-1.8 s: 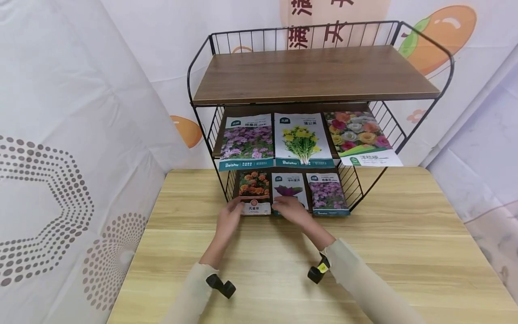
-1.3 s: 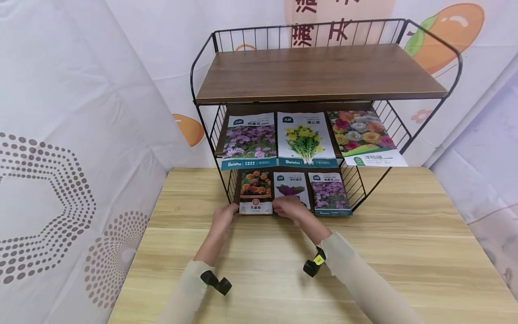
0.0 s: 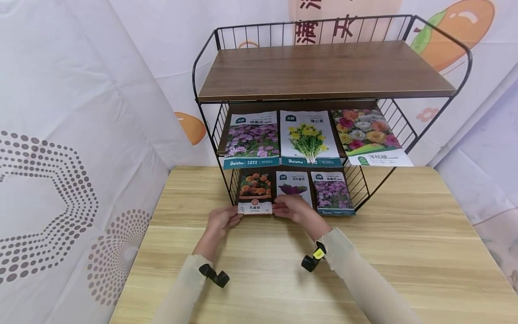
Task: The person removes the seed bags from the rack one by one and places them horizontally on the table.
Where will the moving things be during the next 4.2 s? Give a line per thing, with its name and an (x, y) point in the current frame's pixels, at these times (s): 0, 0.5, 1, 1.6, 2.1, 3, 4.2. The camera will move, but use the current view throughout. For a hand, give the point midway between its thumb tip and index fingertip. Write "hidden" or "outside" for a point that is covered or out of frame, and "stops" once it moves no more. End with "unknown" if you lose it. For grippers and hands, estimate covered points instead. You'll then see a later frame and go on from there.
orange marigold seed bag: (256, 192) (257, 193) (258, 194) (259, 196) (259, 200) (250, 226) (233, 235)
left hand: (241, 210) (243, 212) (244, 213) (246, 214) (245, 222) (237, 251) (219, 262)
right hand: (281, 201) (278, 206) (277, 209) (279, 213) (279, 221) (273, 251) (255, 258)

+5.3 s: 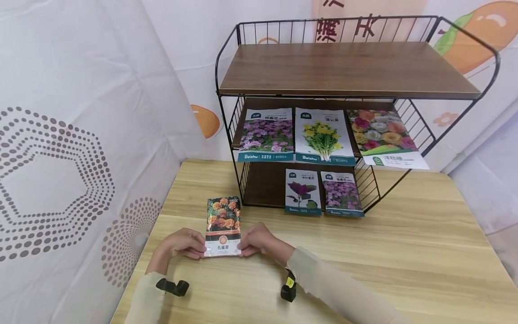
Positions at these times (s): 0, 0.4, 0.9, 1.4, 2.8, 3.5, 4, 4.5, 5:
left hand: (209, 249) (206, 247) (205, 245) (203, 245) (202, 247) (200, 248) (204, 240) (237, 212) (265, 201)
right hand: (242, 249) (240, 246) (239, 244) (238, 246) (237, 248) (236, 249) (242, 242) (271, 211) (305, 196)

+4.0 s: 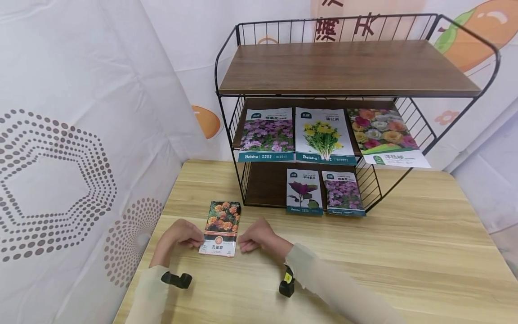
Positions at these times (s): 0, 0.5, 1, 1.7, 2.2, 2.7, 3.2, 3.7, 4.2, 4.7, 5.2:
left hand: (206, 240) (238, 213) (266, 201) (284, 201) (289, 204) (290, 205) (291, 206) (290, 206) stops
right hand: (244, 242) (272, 211) (306, 196) (327, 202) (329, 200) (329, 201) (329, 201) (327, 203) (325, 206) stops

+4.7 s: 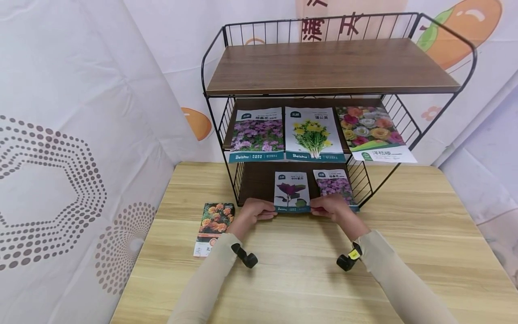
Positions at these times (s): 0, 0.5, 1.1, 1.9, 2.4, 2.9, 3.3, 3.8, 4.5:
purple-leaf plant seed bag: (292, 192) (292, 191) (292, 191) (293, 191) (293, 191) (290, 191) (284, 195) (273, 206) (259, 218)
left hand: (279, 208) (280, 207) (279, 208) (280, 207) (280, 207) (277, 209) (270, 214) (259, 226) (245, 240)
right hand: (315, 205) (315, 205) (315, 206) (316, 205) (315, 204) (313, 206) (307, 212) (297, 225) (283, 237)

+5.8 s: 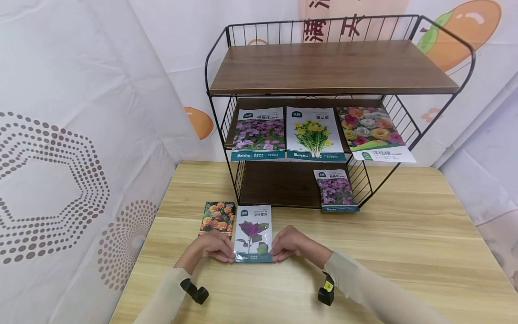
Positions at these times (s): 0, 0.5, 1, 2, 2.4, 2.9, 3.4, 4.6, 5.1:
left hand: (238, 257) (235, 256) (235, 255) (234, 256) (236, 254) (235, 256) (235, 256) (269, 233) (294, 213)
right hand: (276, 255) (273, 256) (273, 254) (272, 256) (274, 256) (275, 257) (275, 257) (310, 222) (344, 211)

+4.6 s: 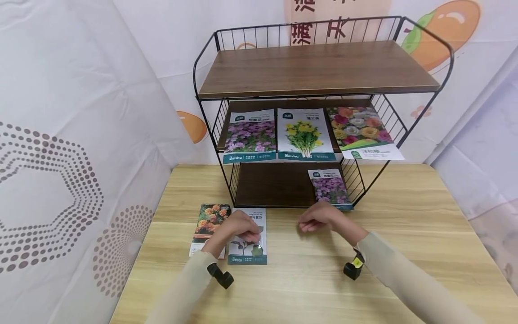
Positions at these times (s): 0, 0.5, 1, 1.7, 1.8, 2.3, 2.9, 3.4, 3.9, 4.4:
left hand: (264, 234) (288, 213) (304, 210) (317, 208) (317, 208) (316, 206) (314, 209) stops
right hand: (305, 222) (337, 210) (352, 209) (353, 211) (352, 211) (353, 209) (353, 214) (353, 214) (351, 213) (347, 215)

